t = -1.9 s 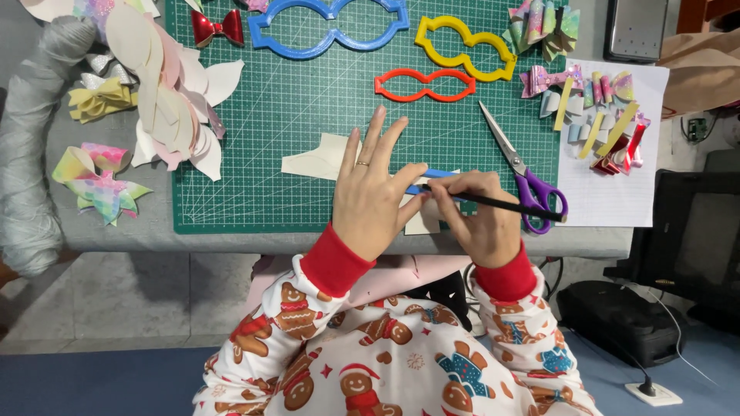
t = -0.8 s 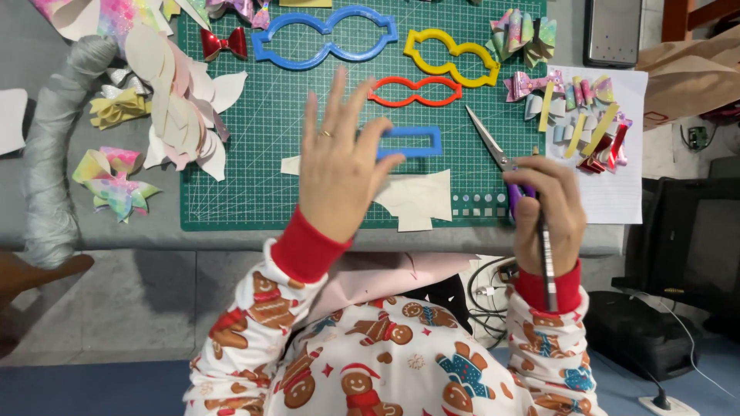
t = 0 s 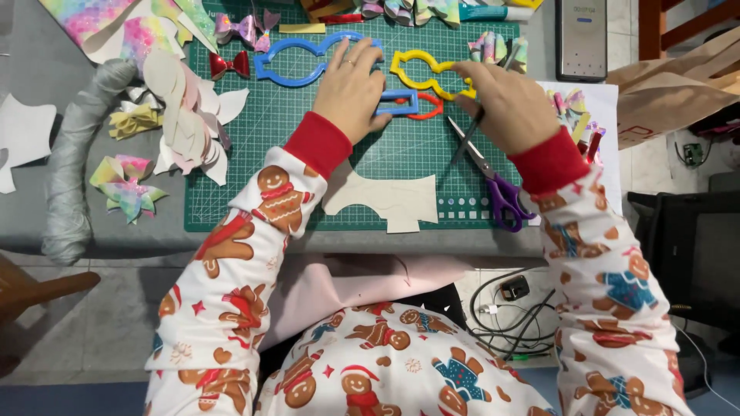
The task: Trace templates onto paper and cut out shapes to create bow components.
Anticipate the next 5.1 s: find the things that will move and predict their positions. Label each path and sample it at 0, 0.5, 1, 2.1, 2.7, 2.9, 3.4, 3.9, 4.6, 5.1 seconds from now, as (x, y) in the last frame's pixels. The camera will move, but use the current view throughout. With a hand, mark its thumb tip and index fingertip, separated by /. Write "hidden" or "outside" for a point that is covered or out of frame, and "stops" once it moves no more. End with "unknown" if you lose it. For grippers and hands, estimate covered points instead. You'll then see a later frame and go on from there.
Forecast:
black pencil: (478, 116) (471, 91) (456, 88) (357, 37) (398, 31) (426, 58) (419, 83) stops
blue rectangular template: (390, 103) (320, 57) (302, 76) (242, 72) (286, 53) (305, 45) (314, 64) (307, 69) stops
large blue bow template: (318, 59) (315, 55) (307, 81) stops
small red bow template: (407, 106) (332, 61) (309, 84) stops
yellow bow template: (435, 76) (436, 75) (352, 42) (322, 37) (311, 60) stops
purple-handled scissors: (488, 173) (488, 173) (488, 173) (488, 173) (488, 173) (488, 173) (488, 173) (478, 192) (453, 221) (452, 219)
cream sheet with yellow reverse: (376, 195) (376, 195) (376, 195) (376, 195) (376, 195) (376, 195) (376, 195) (347, 210) (370, 216) (378, 216)
left hand: (386, 111)/(376, 87) (319, 60)/(302, 42) (324, 85)/(302, 41) (266, 99)/(265, 103) (248, 71)/(253, 65) (308, 54)/(315, 53) (288, 77)/(301, 65) (383, 246)/(393, 231) (347, 238)/(360, 245) (409, 257)/(387, 232)
right hand: (462, 95)/(460, 62) (457, 103)/(459, 58) (459, 65)/(455, 39) (355, 50)/(348, 32) (415, 47)/(456, 51) (444, 86)/(462, 64) (492, 179)/(501, 162) (496, 228)/(501, 181) (413, 251)/(436, 244) (409, 242)/(431, 242)

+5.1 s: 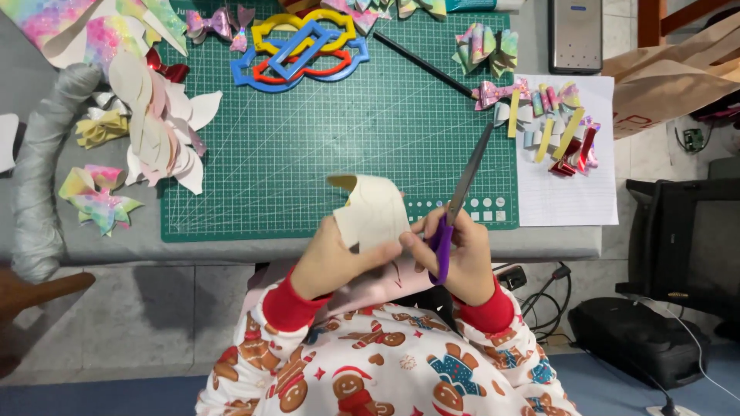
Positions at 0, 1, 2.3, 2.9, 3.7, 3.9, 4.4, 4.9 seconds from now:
purple-handled scissors: (450, 215) (412, 275) (409, 265) stops
cream sheet with yellow reverse: (372, 210) (363, 180) (373, 189) (375, 188) (378, 184) (382, 194) (381, 192) (377, 187)
left hand: (405, 253)/(383, 226) (389, 216)/(382, 182) (401, 231)/(389, 181) (401, 230)/(389, 180) (401, 228)/(385, 179) (403, 233)/(385, 177) (403, 233)/(387, 182) (394, 219)/(377, 171)
right hand: (405, 237)/(428, 237) (399, 327)/(401, 304) (392, 313)/(403, 299) (390, 313)/(407, 301) stops

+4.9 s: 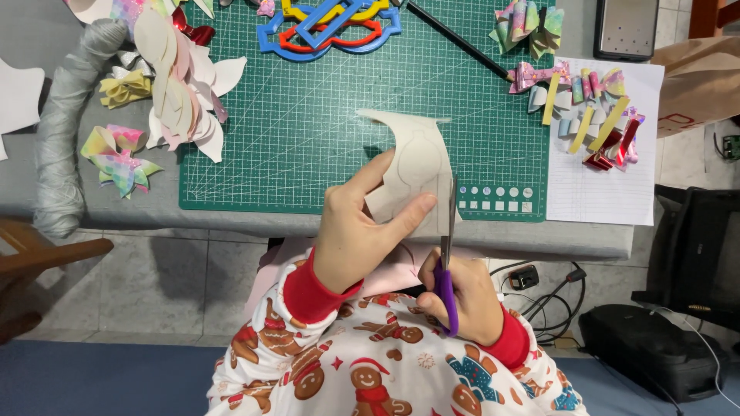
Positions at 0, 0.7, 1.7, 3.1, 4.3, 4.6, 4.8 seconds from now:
purple-handled scissors: (445, 257) (447, 257) (453, 257) (507, 179) (426, 231) stops
cream sheet with yellow reverse: (415, 171) (421, 177) (429, 184) (427, 161) (411, 165) stops
left hand: (426, 205)/(411, 154) (428, 213)/(406, 158) (433, 222)/(416, 161) (434, 195)/(424, 189) (410, 198)/(410, 194) stops
right hand: (413, 299)/(431, 292) (416, 298)/(433, 290) (421, 291)/(432, 279) (461, 183)/(456, 198) (398, 284)/(407, 264) (400, 280)/(409, 264) (401, 278)/(411, 267)

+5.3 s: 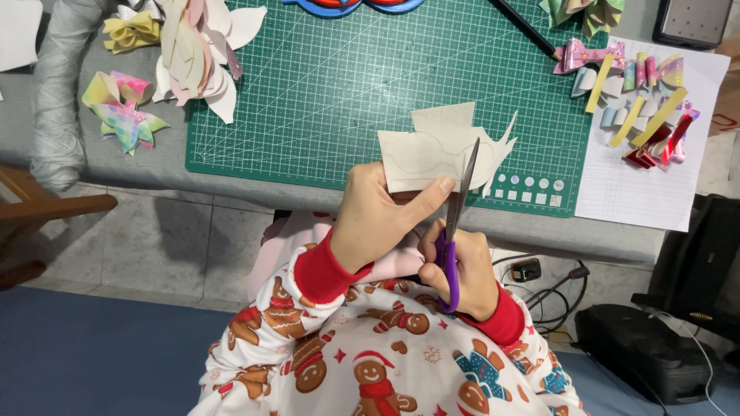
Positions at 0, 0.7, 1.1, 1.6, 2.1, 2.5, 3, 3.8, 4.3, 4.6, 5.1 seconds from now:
purple-handled scissors: (450, 224) (453, 227) (463, 228) (476, 226) (473, 229) (470, 229) (473, 227) (477, 230) stops
cream sheet with yellow reverse: (443, 151) (450, 149) (470, 142) (478, 148) (472, 147) (467, 146) (490, 137) (494, 150) (494, 151) (495, 151) (500, 155)
left hand: (442, 188)/(441, 180) (452, 195)/(449, 184) (444, 172)/(441, 177) (443, 176)/(436, 179) (443, 177)/(438, 178) (444, 177)/(439, 181) (456, 175)/(454, 175) (452, 184)/(449, 187) (453, 185)/(449, 188) (455, 186)/(451, 189) (453, 177)/(452, 173)
right hand: (417, 269)/(428, 262) (419, 267)/(429, 261) (440, 295)/(446, 275) (468, 286)/(482, 280) (462, 289)/(470, 284) (454, 288)/(462, 283) (443, 280)/(458, 265) (451, 291)/(469, 270) stops

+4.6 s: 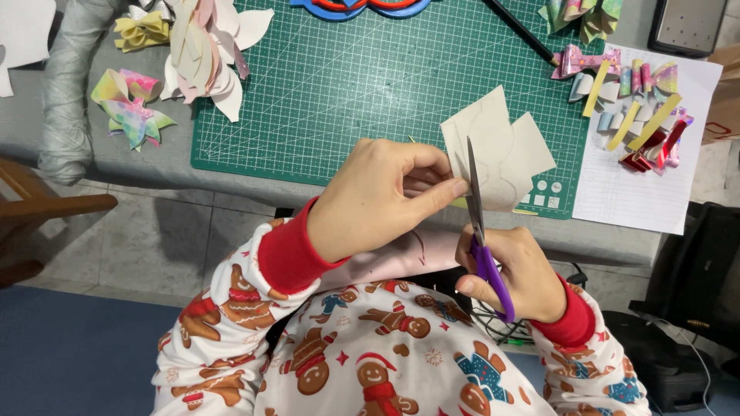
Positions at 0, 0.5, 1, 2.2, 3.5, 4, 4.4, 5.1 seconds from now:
purple-handled scissors: (479, 230) (480, 231) (480, 228) (480, 223) (478, 216) (477, 203) (461, 175) (518, 187)
cream sheet with yellow reverse: (496, 149) (500, 153) (500, 154) (498, 158) (495, 164) (498, 162) (476, 141) (455, 142)
small cream rectangular strip: hidden hidden hidden hidden hidden (468, 185) (447, 148) hidden
left hand: (456, 184)/(452, 188) (454, 175)/(453, 172) (457, 180)/(454, 174) (454, 170)/(455, 167) (458, 167)/(457, 163) (456, 167)/(457, 162) (432, 126)/(435, 125) outside
right hand: (453, 284)/(470, 273) (455, 289)/(472, 272) (454, 285)/(469, 268) (448, 279)/(468, 263) (444, 268)/(468, 260) (445, 257)/(461, 244) (431, 213)/(451, 222) (475, 226)/(485, 231)

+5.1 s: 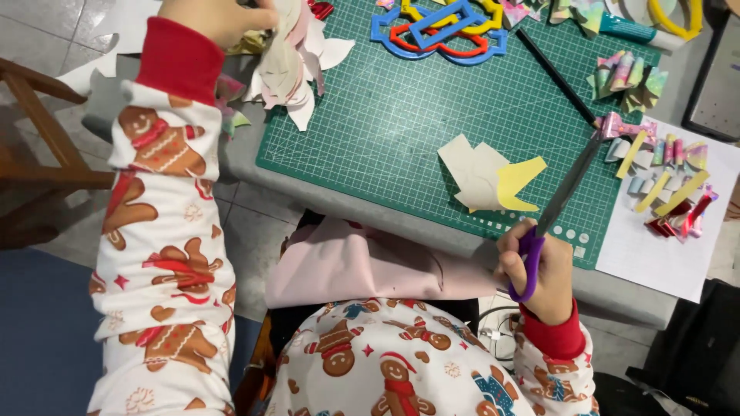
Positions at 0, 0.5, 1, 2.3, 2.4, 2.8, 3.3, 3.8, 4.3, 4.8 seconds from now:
purple-handled scissors: (542, 224) (574, 254) (537, 223) (564, 204) (570, 205) (525, 245) (470, 266) (474, 271) stops
cream sheet with yellow reverse: (488, 177) (502, 189) (459, 101) (465, 167) (464, 168) (457, 161) (461, 169) (471, 182) stops
left hand: (270, 18)/(256, 9) (452, 216)/(512, 167) (481, 92)/(467, 98) (471, 219)/(465, 208) (469, 217)/(462, 216) (462, 206)/(455, 205) (465, 224)/(461, 221) (476, 230)/(465, 242) (480, 229)/(464, 246) (481, 230)/(463, 249)
right hand: (500, 253)/(507, 262) (532, 273)/(529, 280) (495, 246)/(515, 251) (488, 215)/(521, 227) (490, 213)/(523, 226) (487, 285)/(476, 271) (448, 306)/(449, 298) (448, 314)/(451, 298) stops

